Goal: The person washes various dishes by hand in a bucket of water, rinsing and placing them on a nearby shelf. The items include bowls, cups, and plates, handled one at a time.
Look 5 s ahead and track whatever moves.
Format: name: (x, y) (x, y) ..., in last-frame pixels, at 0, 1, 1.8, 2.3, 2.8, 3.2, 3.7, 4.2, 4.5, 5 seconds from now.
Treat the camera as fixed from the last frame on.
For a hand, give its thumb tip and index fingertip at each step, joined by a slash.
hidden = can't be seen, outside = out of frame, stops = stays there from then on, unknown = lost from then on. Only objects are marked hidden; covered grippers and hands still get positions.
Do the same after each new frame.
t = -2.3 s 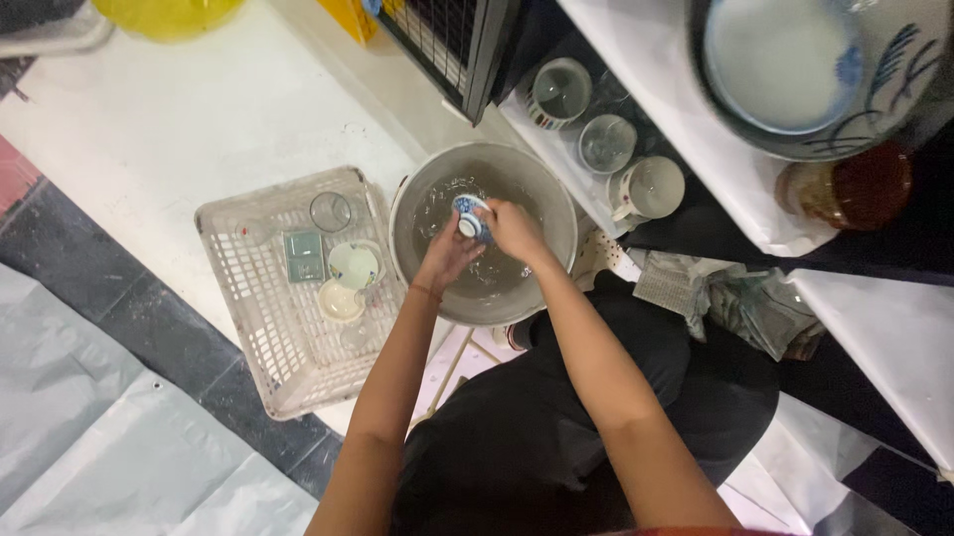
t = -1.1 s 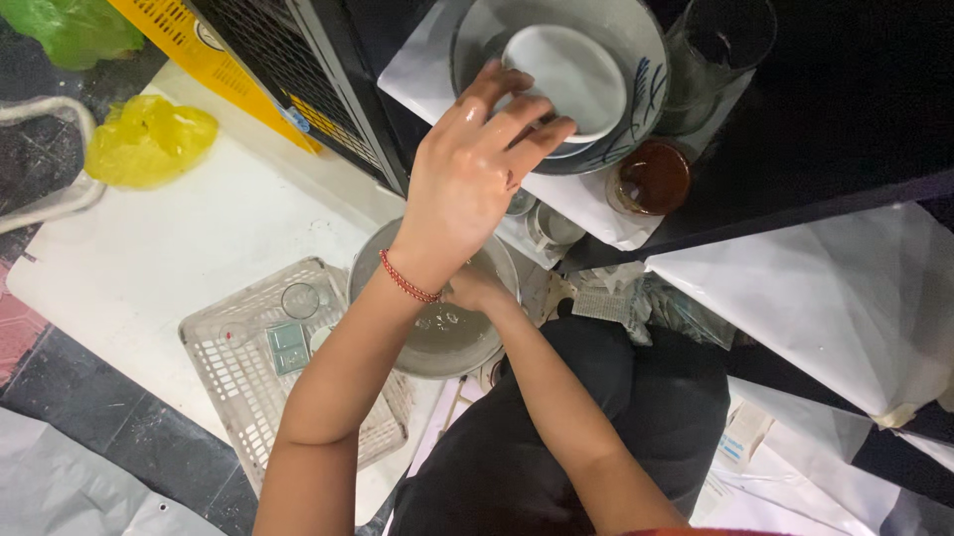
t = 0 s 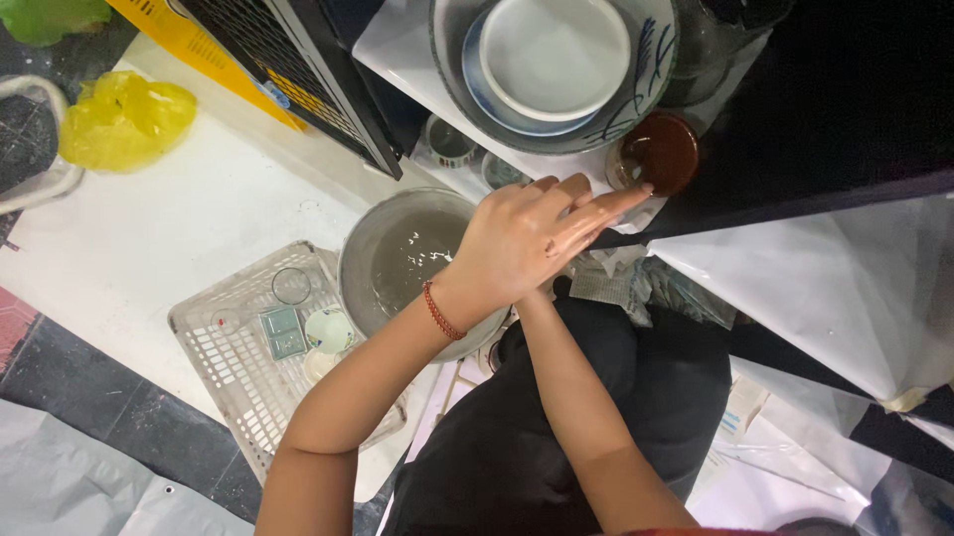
white teacup with handle: (553, 199) (553, 199) (550, 201) (549, 200) (475, 214) (385, 249) (412, 265) (442, 279) (431, 266) (446, 281)
left hand: (599, 224)/(609, 200) (521, 222)/(514, 214) (524, 212)/(519, 210) (524, 206)/(517, 204) (436, 243)/(438, 214) (397, 273)/(398, 263) (419, 260)/(419, 262) (435, 282)/(436, 282) (430, 275)/(430, 274) (436, 284)/(437, 281)
right hand: (534, 218)/(507, 209) (555, 221)/(542, 232) (547, 211)/(527, 219) (542, 213)/(534, 224) (475, 237)/(461, 240) (402, 261)/(405, 280) (467, 254)/(481, 259) (456, 275)/(460, 273) (446, 262)/(450, 268) (462, 276)/(467, 281)

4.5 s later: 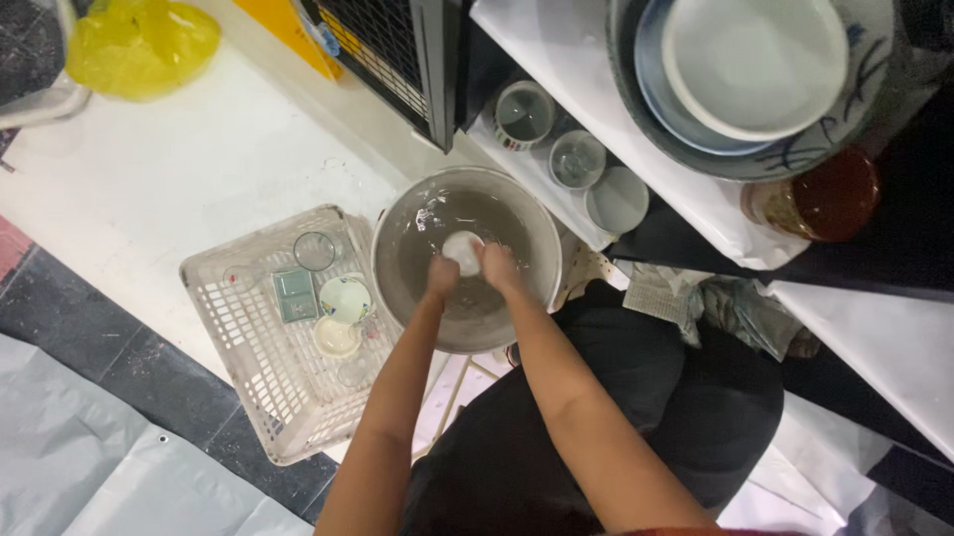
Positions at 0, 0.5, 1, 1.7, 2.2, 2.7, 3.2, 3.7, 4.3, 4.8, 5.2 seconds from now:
white teacup with handle: (464, 252) (476, 269) (479, 268) (471, 262) (473, 275) (469, 256) (469, 234) (468, 258) (455, 261) (469, 270) (468, 262)
left hand: (458, 260)/(457, 259) (461, 269)/(462, 265) (463, 267)/(466, 267) (471, 276)/(466, 270) (463, 265)/(463, 267) (483, 252)/(473, 256) (442, 234)/(453, 221) (450, 251)/(459, 236) (451, 268)/(446, 256) (467, 284)/(454, 258) (465, 274)/(469, 270)
right hand: (475, 248)/(477, 254) (488, 263)/(492, 268) (483, 265)/(488, 262) (480, 257)/(484, 263) (474, 257)/(474, 254) (480, 246)/(495, 254) (454, 229)/(453, 229) (437, 292)/(464, 263) (455, 260)/(463, 271) (473, 255)/(475, 256) (475, 250)/(476, 255)

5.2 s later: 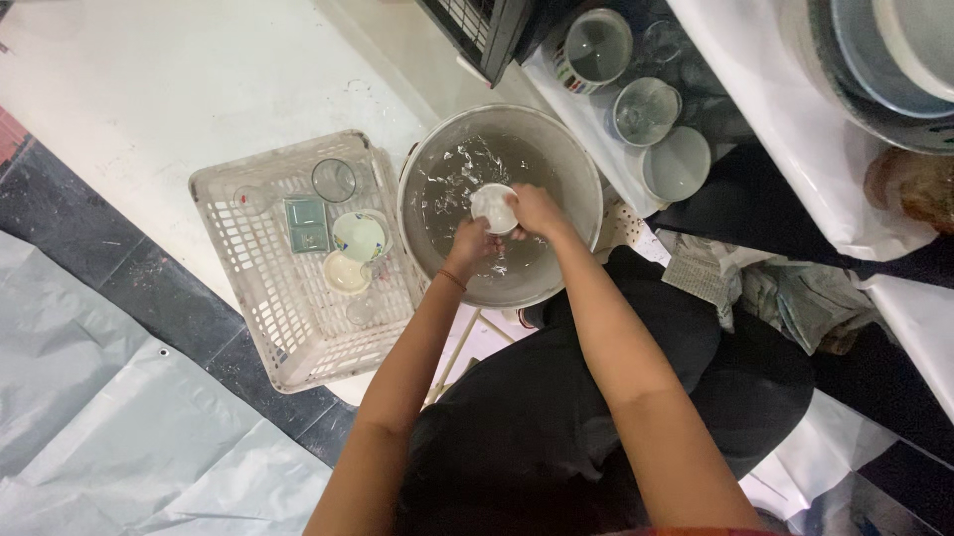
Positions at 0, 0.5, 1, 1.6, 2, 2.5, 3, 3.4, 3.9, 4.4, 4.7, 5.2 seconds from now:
white teacup with handle: (493, 208) (485, 200) (536, 192) (562, 232) (552, 233) (542, 228) (577, 169) (617, 37) (608, 22) (617, 34) stops
blue-and-white patterned bowl: (677, 164) (677, 164) (677, 164) (677, 164) (672, 161) (659, 170) (488, 171) (504, 176) (488, 184) (466, 187) (455, 192) (472, 203)
left hand: (487, 221)/(491, 218) (480, 205)/(492, 204) (505, 177)/(527, 171) (639, 160)/(625, 174) (635, 168)/(618, 184) (606, 169)/(597, 184) (462, 190)/(469, 206) (479, 195)/(483, 206) (469, 203)/(479, 198) (454, 201)/(451, 208) (449, 198)/(437, 195) (462, 192)/(458, 192)
right hand: (505, 196)/(504, 202) (483, 205)/(504, 177) (530, 207)/(555, 176) (592, 228)/(589, 216) (582, 228)/(583, 213) (571, 231)/(577, 209) (604, 176)/(609, 158) (645, 50)/(666, 21) (635, 25)/(630, 38) (564, 106)/(570, 94) (515, 186)/(518, 188) (482, 202)/(483, 189)

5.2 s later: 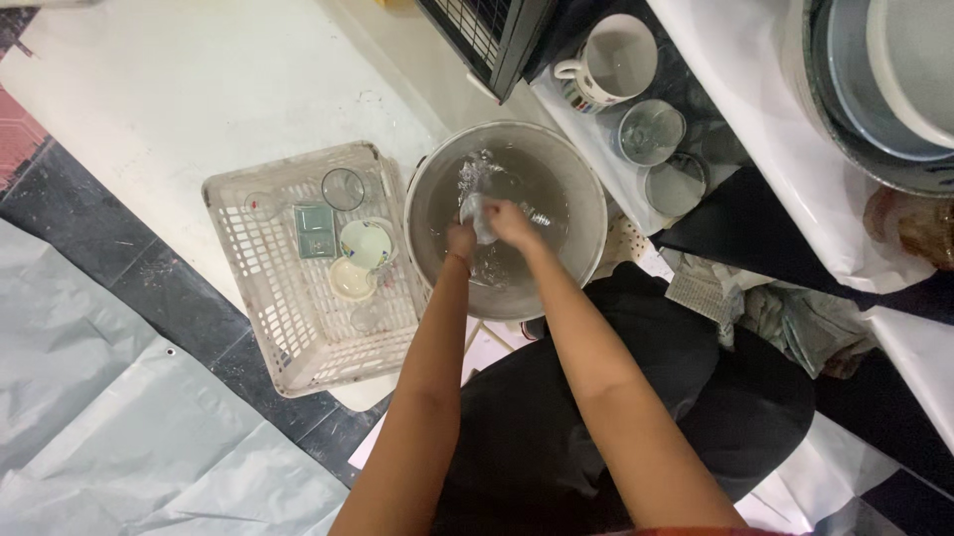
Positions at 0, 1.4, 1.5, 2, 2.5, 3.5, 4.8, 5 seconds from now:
blue-and-white patterned bowl: (477, 217) (466, 226) (472, 220) (491, 214) (505, 215) (487, 218) (497, 204) (491, 209)
left hand: (468, 205)/(464, 204) (457, 217)/(465, 215) (466, 217)/(477, 213) (471, 194)/(493, 200) (483, 196)/(507, 200) (480, 216)/(482, 205) (485, 197)/(498, 199) (473, 201)/(487, 199)
right hand: (487, 215)/(488, 201) (521, 220)/(499, 227) (502, 218)/(483, 222) (491, 226)/(508, 201) (503, 203)/(520, 201) (546, 201)/(541, 208) (496, 197)/(511, 182) (511, 197)/(506, 188)

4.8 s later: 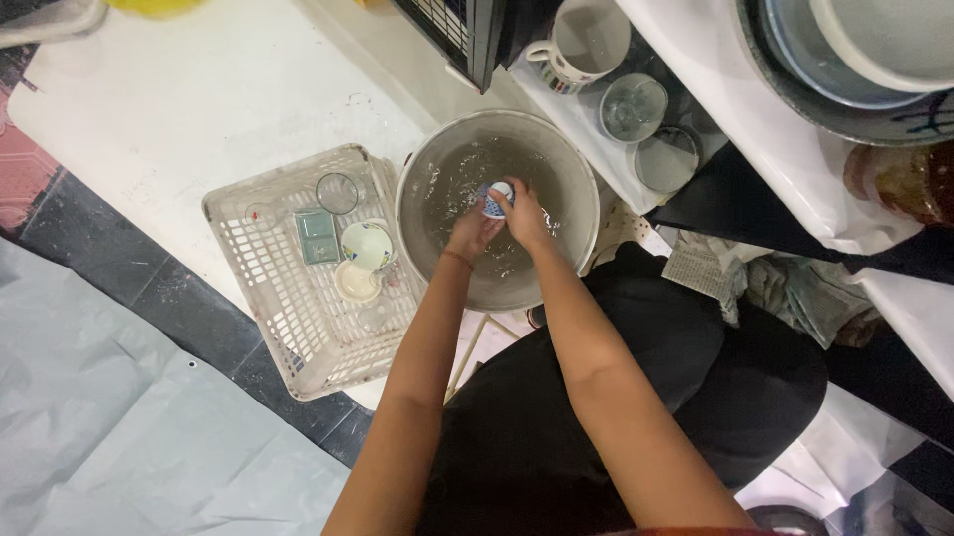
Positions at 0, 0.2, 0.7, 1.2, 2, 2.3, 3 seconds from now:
blue-and-white patterned bowl: (496, 199) (490, 205) (497, 202) (506, 224) (554, 232) (659, 235) outside
left hand: (484, 193)/(497, 195) (473, 198)/(487, 195) (489, 201)/(496, 199) (495, 225)/(496, 210) (537, 201)/(554, 179) (623, 194)/(644, 148) outside
right hand: (494, 193)/(509, 178) (510, 192)/(505, 184) (509, 202)/(517, 196) (524, 217)/(525, 213) (570, 245)/(570, 230) (667, 299)/(679, 276) (850, 127)/(868, 54)

